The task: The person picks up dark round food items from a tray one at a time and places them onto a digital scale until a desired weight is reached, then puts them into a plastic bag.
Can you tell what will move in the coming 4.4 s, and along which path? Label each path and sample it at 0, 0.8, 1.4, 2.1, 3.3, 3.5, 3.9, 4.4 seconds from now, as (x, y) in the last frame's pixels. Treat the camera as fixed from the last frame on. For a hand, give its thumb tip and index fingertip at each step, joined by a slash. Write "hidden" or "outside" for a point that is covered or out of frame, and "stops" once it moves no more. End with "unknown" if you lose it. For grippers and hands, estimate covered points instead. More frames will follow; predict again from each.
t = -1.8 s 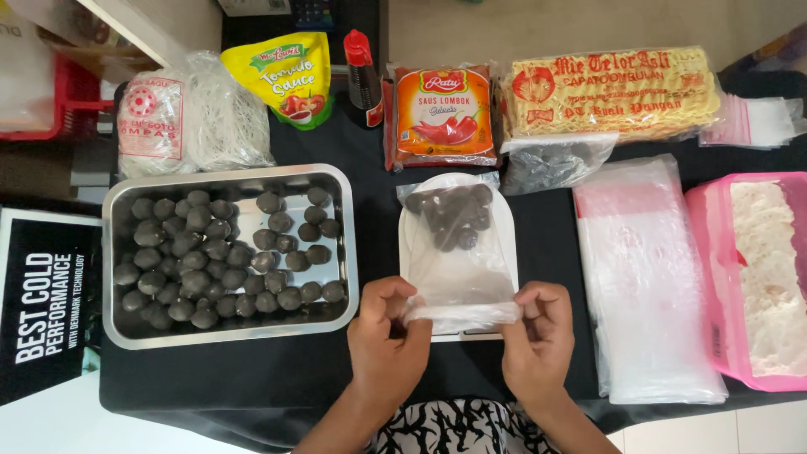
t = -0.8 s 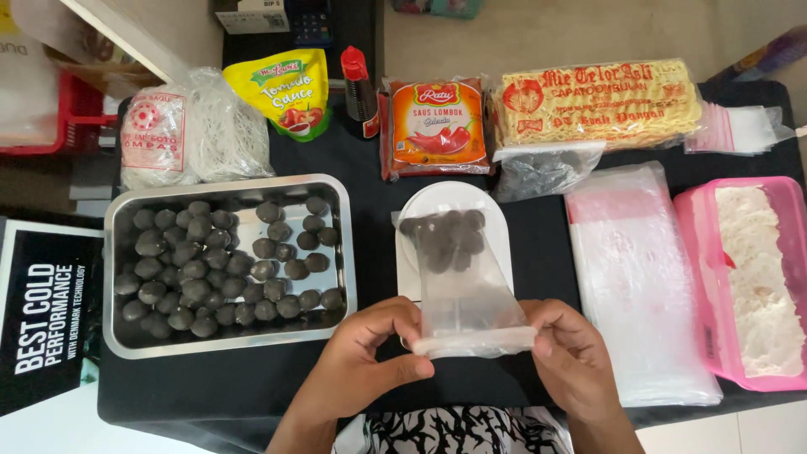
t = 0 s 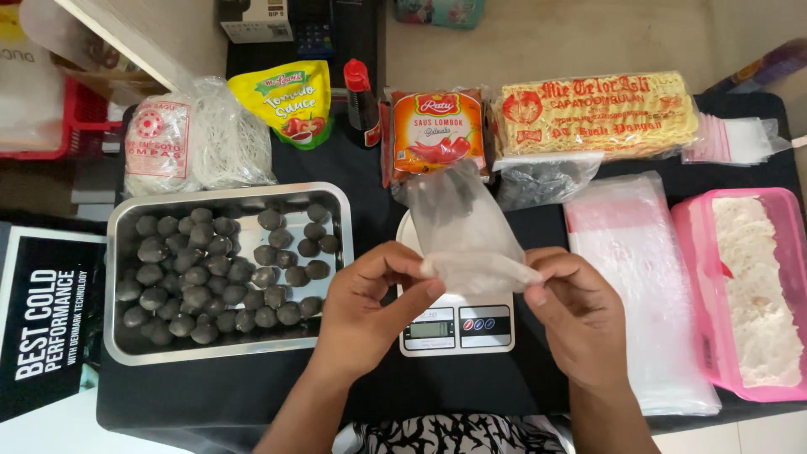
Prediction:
clear plastic bag of dark balls: (464, 230) (458, 265) (457, 265) (453, 267) (456, 267) (458, 268) (467, 271) (463, 263)
left hand: (437, 285)/(427, 279) (417, 332)/(423, 316) (415, 325)/(401, 306) (407, 337)/(412, 332) (404, 338)/(410, 339) (423, 340)/(415, 324) (438, 374)/(443, 326) (435, 319)/(441, 314)
right hand: (533, 292)/(534, 283) (516, 322)/(522, 317) (515, 329)/(529, 329) (524, 334)/(509, 333) (515, 339)/(531, 349) (512, 344)/(532, 322) (540, 340)/(538, 324) (511, 362)/(516, 323)

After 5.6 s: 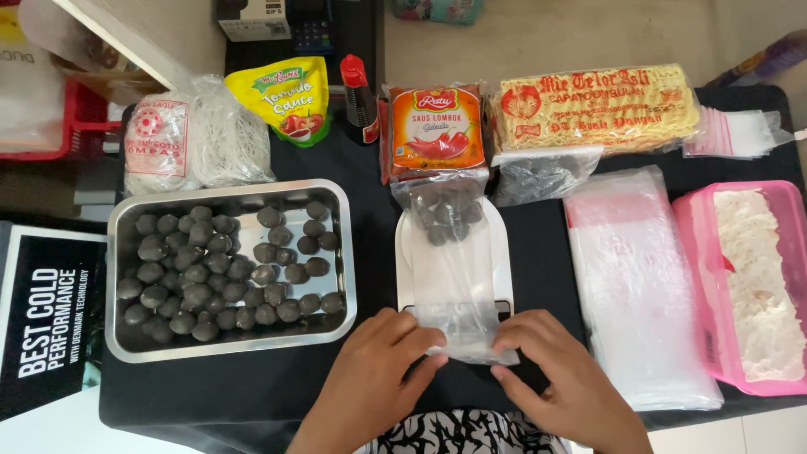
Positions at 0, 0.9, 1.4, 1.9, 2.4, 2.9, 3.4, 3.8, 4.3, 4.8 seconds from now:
left hand: (444, 355)/(440, 348) (431, 342)/(419, 356) (410, 342)/(426, 333) (408, 333)/(417, 313) (404, 342)/(422, 314) (394, 349)/(412, 305) (418, 373)/(426, 317) (427, 374)/(445, 332) (463, 309)/(454, 305) (452, 312)/(457, 320)
right hand: (493, 366)/(492, 355) (506, 354)/(510, 358) (488, 377)/(488, 369) (483, 366)/(489, 364) (501, 350)/(503, 346) (496, 358)/(499, 343) (527, 354)/(504, 336) (536, 344)/(511, 325) (472, 341)/(503, 309) (505, 316)/(510, 327)

